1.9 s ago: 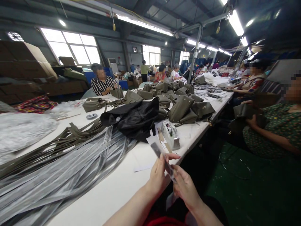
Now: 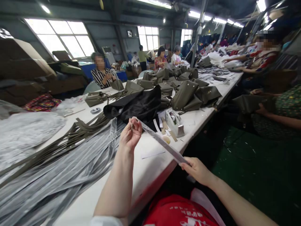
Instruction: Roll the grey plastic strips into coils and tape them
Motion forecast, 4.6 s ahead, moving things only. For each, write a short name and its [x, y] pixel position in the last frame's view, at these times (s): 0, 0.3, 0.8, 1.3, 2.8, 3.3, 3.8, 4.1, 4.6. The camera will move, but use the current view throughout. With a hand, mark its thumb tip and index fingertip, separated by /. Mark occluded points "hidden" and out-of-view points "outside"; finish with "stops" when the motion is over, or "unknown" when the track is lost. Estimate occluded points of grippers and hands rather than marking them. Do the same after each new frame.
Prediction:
grey plastic-sleeved strap: [165, 145] [184, 143] [168, 153] [178, 159] [172, 146] [162, 134] [174, 151] [169, 155] [176, 144]
left hand: [132, 120]/[132, 121] [162, 144]/[160, 145] [164, 133]/[171, 136] [172, 148]/[183, 159] [166, 135]/[173, 153] [165, 132]/[166, 134] [173, 144]/[173, 161] [167, 142]/[170, 160] [172, 140]/[178, 140]
right hand: [180, 164]/[183, 172] [197, 147]/[201, 150] [165, 174]/[163, 183] [175, 167]/[172, 166] [188, 150]/[185, 152] [177, 165]/[173, 171] [185, 151]/[186, 159] [188, 149]/[187, 162] [182, 144]/[174, 151]

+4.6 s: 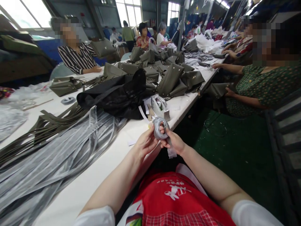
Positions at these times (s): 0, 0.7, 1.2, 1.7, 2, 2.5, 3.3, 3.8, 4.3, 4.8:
grey plastic-sleeved strap: [161, 128] [157, 139] [137, 151] [119, 149] [120, 149] [120, 148] [119, 144] [122, 144] [127, 143] [127, 152]
white and tan paper band: [133, 142] [133, 142] [123, 142] [118, 143] [119, 142] [121, 137] [92, 151] [77, 140] [84, 142] [86, 152]
left hand: [156, 125]/[163, 124] [152, 130]/[155, 128] [136, 141]/[142, 140] [113, 142]/[117, 139] [116, 142]/[120, 139] [116, 142]/[119, 139] [116, 143]/[118, 138] [116, 145]/[121, 139] [121, 144]/[124, 139] [122, 142]/[126, 140]
right hand: [166, 127]/[159, 135] [156, 144]/[155, 139] [137, 151]/[134, 144] [143, 142]/[141, 139] [142, 141]/[143, 141] [143, 137]/[144, 139] [127, 150]/[132, 151] [119, 148]/[124, 150] [122, 147]/[126, 150] [127, 156]/[122, 150]

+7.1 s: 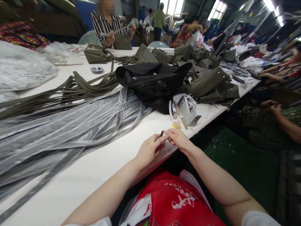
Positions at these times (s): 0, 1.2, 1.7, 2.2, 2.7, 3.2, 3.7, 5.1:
grey plastic-sleeved strap: [159, 138] [154, 138] [157, 137] [155, 140] [153, 140] [154, 140] [155, 141] [161, 151]
white and tan paper band: [162, 134] [158, 139] [161, 142] [165, 134] [160, 140] [159, 142] [161, 142] [160, 134]
left hand: [163, 146]/[169, 136] [153, 141]/[159, 137] [154, 144]/[162, 140] [152, 139]/[157, 130] [150, 139]/[154, 129] [149, 140]/[154, 129] [150, 141]/[155, 130] [162, 143]/[167, 144]
right hand: [164, 131]/[167, 137] [168, 145]/[164, 147] [170, 131]/[170, 123] [172, 127]/[171, 128] [167, 143]/[166, 142] [165, 144]/[163, 143] [164, 143]/[162, 145] [160, 134]/[161, 138]

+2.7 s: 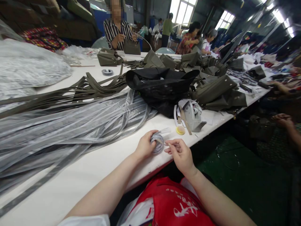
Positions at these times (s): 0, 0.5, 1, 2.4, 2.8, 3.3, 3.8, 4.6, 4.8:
grey plastic-sleeved strap: [157, 143] [157, 144] [158, 144] [165, 155] [162, 156] [162, 151] [160, 148] stops
left hand: [154, 142]/[158, 132] [153, 142]/[158, 132] [154, 144]/[159, 133] [166, 147]/[171, 148] [165, 144]/[164, 146] [167, 148]/[163, 142] [167, 152]/[166, 145] [160, 140]/[165, 139] [162, 140]/[163, 139]
right hand: [171, 146]/[171, 146] [170, 148]/[167, 147] [168, 147]/[166, 149] [164, 138]/[165, 142] [165, 140]/[165, 145] [165, 146]/[168, 147] [165, 144]/[165, 145] [165, 146]/[158, 145] [169, 146]/[163, 142]

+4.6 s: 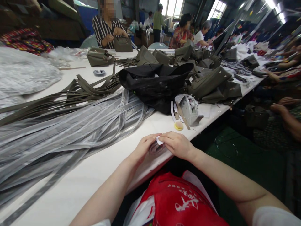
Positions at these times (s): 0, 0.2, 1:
grey plastic-sleeved strap: [157, 148] [157, 147] [171, 129]
white and tan paper band: [159, 141] [159, 144] [172, 131]
left hand: [159, 138]/[163, 136] [160, 138]/[162, 136] [173, 126]/[171, 123]
right hand: [164, 144]/[157, 142] [168, 143]/[162, 140] [201, 117]/[202, 121]

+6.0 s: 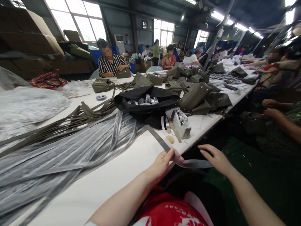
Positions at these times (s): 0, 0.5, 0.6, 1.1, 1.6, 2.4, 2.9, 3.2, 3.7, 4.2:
grey plastic-sleeved strap with olive tip: [178, 161] [161, 154] [164, 152] [183, 136] [217, 128] [202, 130] [183, 128] [191, 140] [182, 144] [168, 134]
left hand: [175, 149]/[182, 158] [147, 128]/[154, 132] [152, 132]/[161, 134] [184, 122]/[188, 119] [231, 114]/[228, 114] [207, 112]/[216, 116] [152, 74]/[170, 87] [146, 99]/[157, 107] [180, 123]/[188, 130] [161, 122]/[169, 123]
right hand: [202, 151]/[199, 148] [173, 163]/[174, 173] [174, 157]/[173, 169] [190, 142]/[189, 151] [225, 131]/[217, 139] [200, 140]/[191, 150] [214, 158]/[214, 156] [261, 164]/[260, 162] [184, 149]/[179, 156] [173, 142]/[166, 149]

